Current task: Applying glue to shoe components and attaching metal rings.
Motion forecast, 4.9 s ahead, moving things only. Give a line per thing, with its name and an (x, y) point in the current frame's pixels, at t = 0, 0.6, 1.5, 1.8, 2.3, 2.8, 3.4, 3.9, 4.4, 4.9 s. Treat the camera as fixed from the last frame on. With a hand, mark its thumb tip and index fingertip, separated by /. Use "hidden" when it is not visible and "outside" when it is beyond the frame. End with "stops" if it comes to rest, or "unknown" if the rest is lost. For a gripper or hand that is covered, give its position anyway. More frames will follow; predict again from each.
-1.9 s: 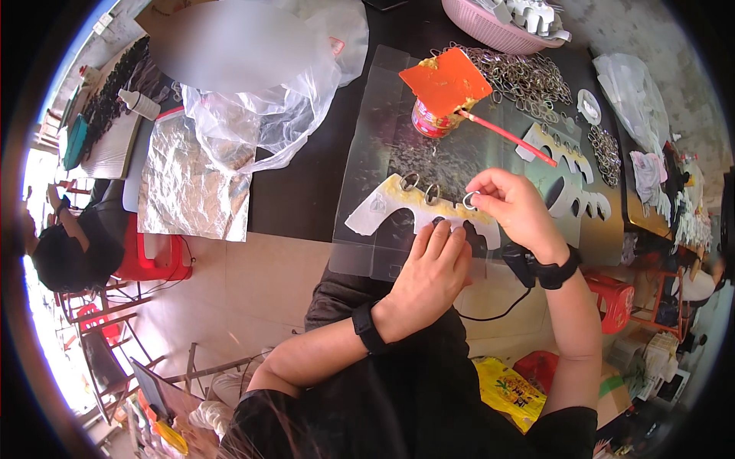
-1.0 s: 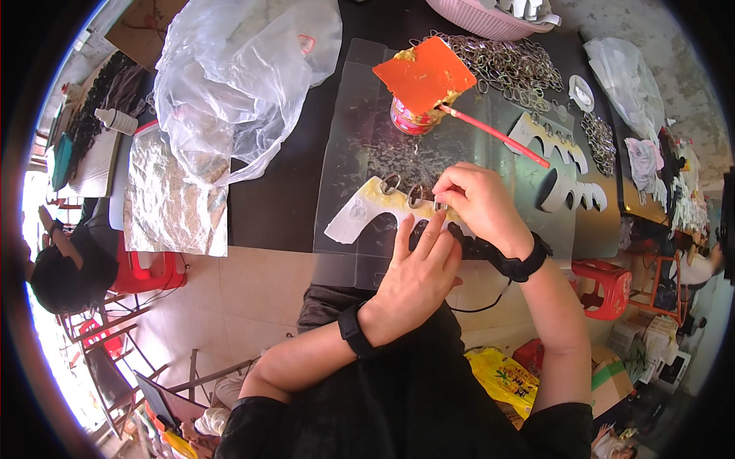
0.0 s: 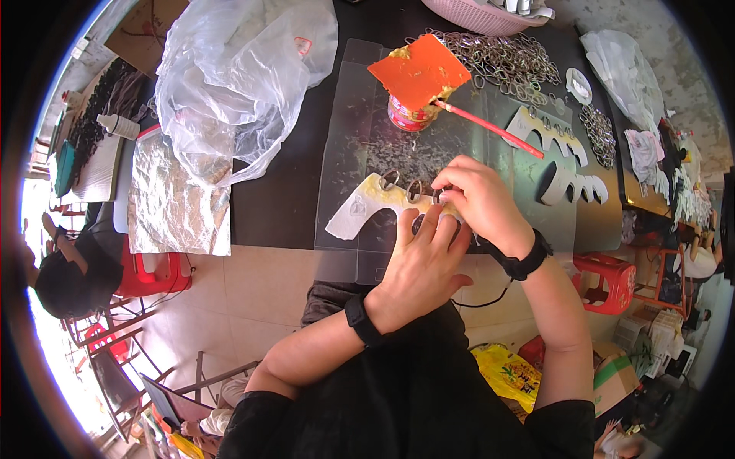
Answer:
metal ring: hidden hidden hidden hidden hidden hidden (510, 197) (464, 201) stops
left hand: (461, 280)/(467, 230) (468, 287)/(474, 231) (458, 305)/(460, 270) (475, 295)/(482, 258) (466, 293)/(474, 257) (467, 296)/(476, 259) (471, 290)/(477, 252) (476, 301)/(479, 253) (479, 288)/(473, 233) (479, 284)/(469, 220)
right hand: (447, 192)/(440, 187) (451, 191)/(443, 185) (510, 188)/(499, 178) (516, 121)/(517, 115) (474, 75)/(478, 73) (503, 72)/(499, 68) (512, 192)/(510, 191) (463, 191)/(461, 188) stops

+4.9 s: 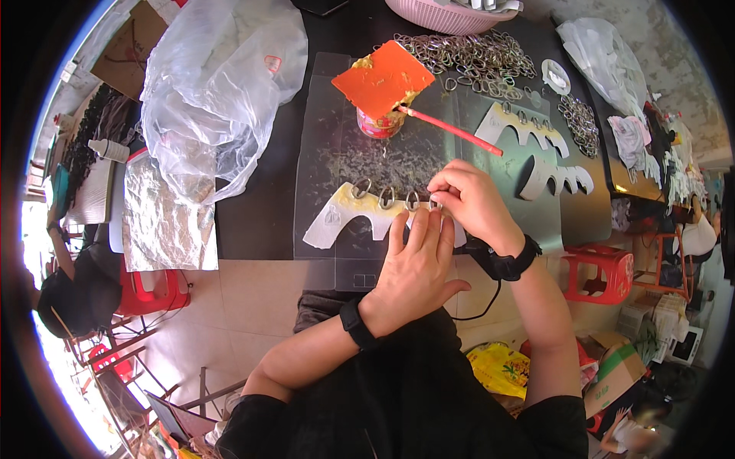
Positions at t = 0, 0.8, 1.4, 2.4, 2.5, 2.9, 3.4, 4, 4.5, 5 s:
white notched shoe piece with rings: (382, 212) (382, 212) (382, 212) (426, 216) (432, 219) (432, 217) (436, 221) (436, 221) (434, 221) (522, 174)
metal ring: (435, 202) (428, 200) (435, 199) (481, 206) stops
stack of white notched shoe pieces: (557, 174) (557, 174) (557, 174) (557, 174) (557, 174) (545, 170) (548, 214) (222, 173) (218, 195) (218, 195)
left hand: (463, 285)/(445, 221) (455, 279)/(439, 213) (423, 316)/(414, 272) (385, 240)/(379, 206) (392, 236)/(385, 206) (392, 237)/(375, 205) (442, 270)/(407, 200) (190, 186)/(185, 163) (383, 240)/(381, 220) (484, 196)/(489, 188)
right hand: (438, 194)/(436, 190) (436, 201)/(429, 192) (450, 189)/(441, 182) (492, 217)/(491, 193) (495, 224)/(496, 200) (549, 182)/(551, 158) (565, 235)/(565, 205) (501, 196)/(505, 173) (491, 215)/(494, 198) (558, 173)/(556, 164)

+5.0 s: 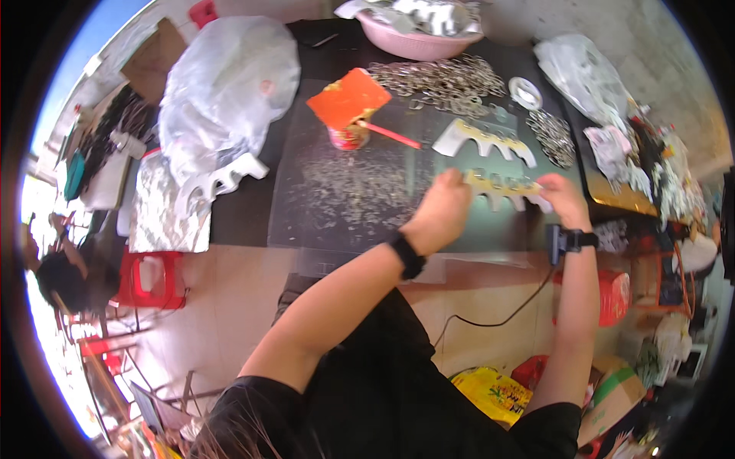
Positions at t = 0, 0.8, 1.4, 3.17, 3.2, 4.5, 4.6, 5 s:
white notched shoe piece with rings: (496, 189) (463, 188) stops
red-handled glue brush: (390, 134) (390, 134) (390, 134) (390, 134) (390, 134) (432, 114) (438, 116) (448, 118)
left hand: (457, 208)/(462, 201) (239, 182)/(238, 169) (238, 172)/(239, 166) (371, 265)/(356, 220) (371, 264)/(356, 219) (371, 190)/(381, 142) (372, 189)/(380, 142) (356, 233)/(348, 198)
right hand: (538, 192)/(537, 183) (390, 260)/(387, 247) (346, 260)/(345, 249) (427, 198)/(429, 184) (428, 197)/(430, 183) (471, 94)/(458, 108) (477, 99)/(464, 111) (497, 106)/(480, 116)

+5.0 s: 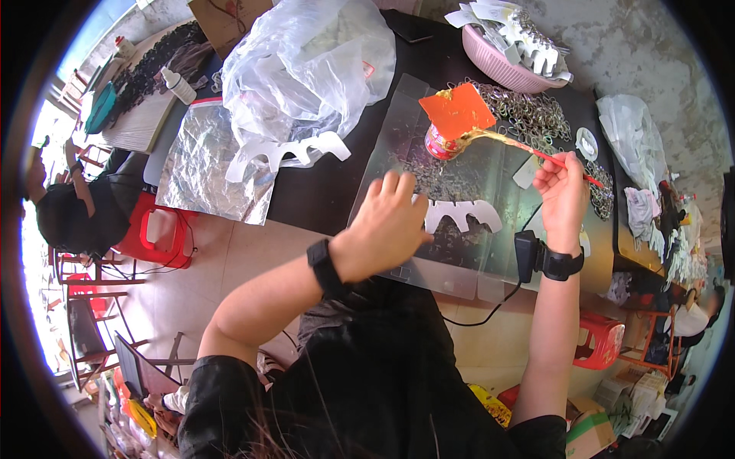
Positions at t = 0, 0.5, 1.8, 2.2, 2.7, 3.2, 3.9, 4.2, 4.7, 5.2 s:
red-handled glue brush: (539, 155) (535, 157) (467, 208) (463, 210) (470, 212) (472, 213) (476, 227) (472, 224) (467, 226) (454, 220)
left hand: (422, 240)/(421, 203) (422, 268)/(421, 226) (436, 280)/(435, 237) stops
right hand: (572, 153)/(556, 157) (566, 159)/(549, 160) (502, 203)/(484, 204) (492, 207)/(476, 208) (497, 206)/(483, 209) (498, 208)/(482, 210) (494, 236)/(485, 230) (490, 231)/(482, 225) (484, 230)/(474, 224) (471, 224)/(461, 221)

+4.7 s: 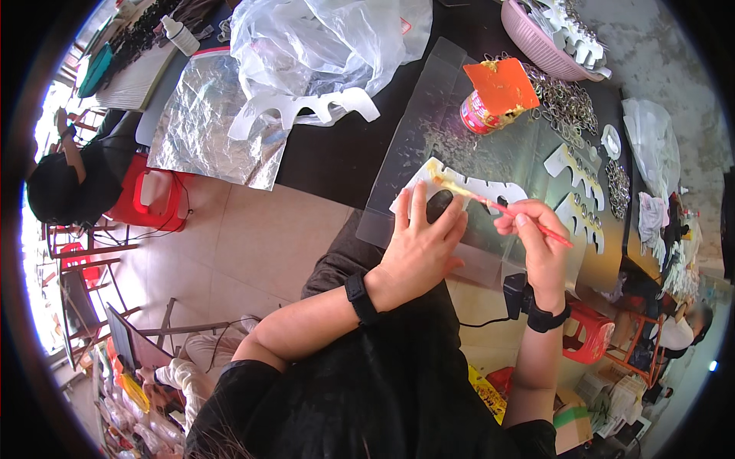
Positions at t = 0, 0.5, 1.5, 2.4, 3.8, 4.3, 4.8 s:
red-handled glue brush: (503, 210) (492, 203) (516, 214) (525, 221) (536, 207) (540, 212) (593, 215)
left hand: (453, 262)/(462, 216) (454, 262)/(462, 216) (451, 261)/(462, 215) (449, 263)/(458, 215) (484, 268)/(491, 218) (483, 265)/(487, 216) (490, 266)/(489, 216)
right hand: (517, 215)/(506, 208) (505, 208)/(495, 203) (525, 227)/(520, 218) (536, 234)/(532, 226) (561, 204)/(558, 211) (562, 215)/(559, 215) (599, 233)/(599, 226)

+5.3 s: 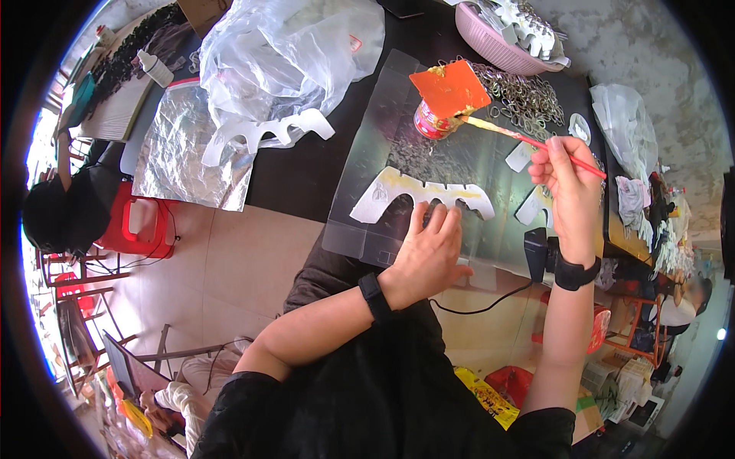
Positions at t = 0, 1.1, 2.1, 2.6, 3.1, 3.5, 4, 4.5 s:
red-handled glue brush: (533, 142) (527, 139) (521, 149) (497, 198) (481, 207) (485, 213) (476, 205) (491, 214)
left hand: (464, 272)/(454, 221) (459, 272)/(455, 220) (453, 274)/(457, 225) (441, 273)/(437, 225) (433, 272)/(431, 225) stops
right hand: (555, 140)/(546, 143) (563, 140)/(549, 147) (563, 167)/(551, 166) (529, 198)/(517, 201) (503, 207)/(495, 209) (500, 211)/(493, 212) (497, 208)/(488, 211) (508, 213)/(501, 216)

